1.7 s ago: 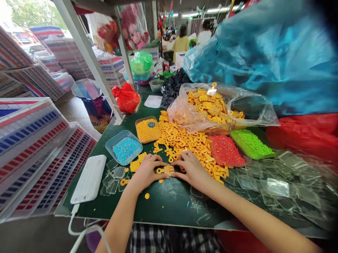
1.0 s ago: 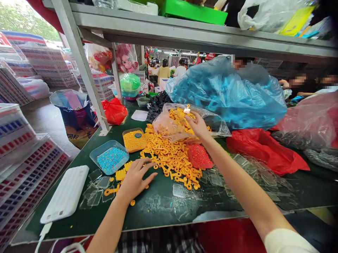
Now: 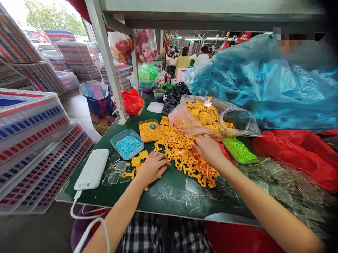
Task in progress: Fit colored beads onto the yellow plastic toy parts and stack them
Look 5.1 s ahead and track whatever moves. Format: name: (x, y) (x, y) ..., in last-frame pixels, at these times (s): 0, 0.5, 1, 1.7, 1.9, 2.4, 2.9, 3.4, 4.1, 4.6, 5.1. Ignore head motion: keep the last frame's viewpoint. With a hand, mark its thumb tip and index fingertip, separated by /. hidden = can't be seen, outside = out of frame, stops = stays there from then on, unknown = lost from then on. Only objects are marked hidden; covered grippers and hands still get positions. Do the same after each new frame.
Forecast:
yellow plastic toy part with ring handle: hidden hidden hidden (173, 168) (171, 169) (172, 169) (169, 171) (166, 172) (167, 173) (169, 175) (168, 176)
left hand: (166, 164)/(170, 166) (168, 160)/(167, 150) (174, 170)/(175, 166) (165, 156)/(166, 155) (168, 161)/(168, 161) (169, 166)/(168, 165) (170, 161)/(171, 162) (138, 142)/(135, 144) (137, 143)/(134, 146) (173, 169)/(170, 172) (172, 169)/(172, 170)
right hand: (193, 145)/(193, 146) (168, 155)/(166, 153) (162, 144)/(161, 143) (174, 163)/(177, 169) (174, 167)/(177, 167) (173, 173)/(174, 167) (171, 174)/(168, 171) (169, 178)/(167, 176) (171, 180)/(171, 179) (168, 183)/(174, 174) (169, 181)/(174, 173)

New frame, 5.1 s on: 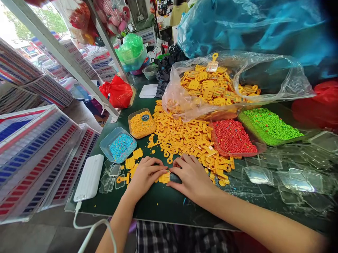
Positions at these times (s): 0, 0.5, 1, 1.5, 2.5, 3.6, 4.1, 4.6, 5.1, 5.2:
left hand: (166, 170)/(169, 169) (168, 170)/(172, 169) (133, 151)/(134, 150) (132, 132)/(133, 133) (162, 149)/(162, 150) (165, 173)/(169, 170) (159, 164)/(162, 162) (185, 126)/(182, 126) (234, 145)/(233, 138) (234, 145)/(231, 141)
right hand: (167, 183)/(171, 173) (168, 182)/(173, 174) (167, 183)/(171, 173) (168, 183)/(172, 174) (167, 183)/(172, 174) (170, 182)/(175, 178) (168, 183)/(173, 178) (155, 219)/(174, 207) (160, 222)/(184, 219) (161, 221)/(183, 220)

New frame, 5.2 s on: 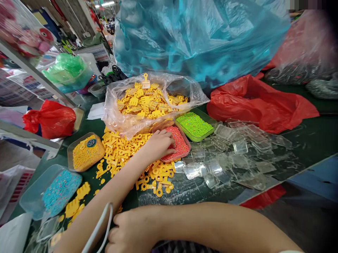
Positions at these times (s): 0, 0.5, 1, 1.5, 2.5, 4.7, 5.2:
left hand: (175, 152)/(173, 149) (176, 147)/(174, 145) (180, 148)/(176, 150) (169, 151)/(166, 151) (110, 213)/(118, 210) (204, 125)/(206, 123) (208, 129)/(206, 129)
right hand: outside outside outside outside/(123, 250) (116, 216)/(130, 213) unknown

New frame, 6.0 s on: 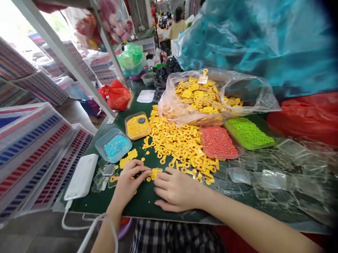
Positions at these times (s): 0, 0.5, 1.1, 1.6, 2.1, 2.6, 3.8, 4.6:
yellow plastic toy part with ring handle: (155, 174) (145, 173) (148, 173) (149, 172) (148, 174) (133, 185) (138, 196) (128, 192)
left hand: (152, 169)/(151, 171) (156, 178)/(157, 178) (158, 180)/(162, 178) (157, 179)/(160, 177) (151, 177)/(157, 173) (150, 188)/(157, 176) (146, 189)/(157, 183) (134, 180)/(143, 175)
right hand: (154, 204)/(162, 194) (167, 192)/(168, 193) (167, 191)/(171, 194) (168, 189)/(173, 193) (164, 188)/(165, 192) (162, 170)/(149, 178) (232, 132)/(225, 131) (213, 165)/(212, 164)

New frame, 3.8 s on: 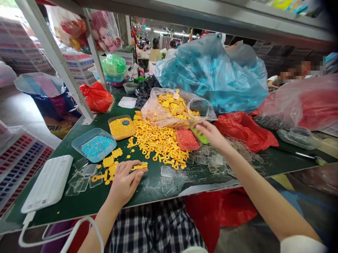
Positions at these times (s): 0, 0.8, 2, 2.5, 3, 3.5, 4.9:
clear plastic cover: hidden hidden hidden (140, 157) (143, 165) (143, 167) hidden
left hand: (140, 173)/(147, 170) (128, 166)/(134, 165) (142, 169)/(142, 170) (139, 168)/(141, 158) (143, 171)/(142, 162) (143, 173)/(143, 163) (137, 161)/(137, 149)
right hand: (196, 128)/(192, 129) (186, 153)/(185, 153) (158, 163)/(159, 163) (138, 155)/(143, 165) (143, 163)/(147, 162) (146, 171)/(147, 165) (166, 119)/(170, 126)

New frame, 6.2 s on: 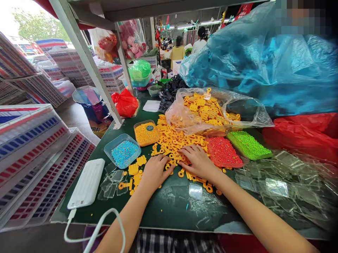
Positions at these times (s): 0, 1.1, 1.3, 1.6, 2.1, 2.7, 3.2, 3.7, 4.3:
yellow plastic toy handle piece: hidden (108, 149) (120, 148) (123, 147) hidden hidden hidden hidden hidden
yellow plastic toy part with ring handle: hidden hidden hidden hidden (175, 203) (175, 196) (174, 191) (173, 194) (170, 194)
left hand: (174, 165)/(170, 162) (97, 150)/(108, 152) (109, 146)/(120, 152) (116, 145)/(126, 148) (154, 154)/(152, 157) (162, 178)/(159, 186) (166, 183)/(163, 189) (164, 193)/(158, 190) (133, 149)/(129, 151)
right hand: (179, 162)/(178, 153) (177, 161)/(170, 152) (152, 166)/(146, 161) (143, 163)/(146, 163) (165, 197)/(171, 193) (179, 198)/(178, 194) (178, 197)/(180, 189) (177, 197)/(176, 193) (177, 199)/(178, 194)

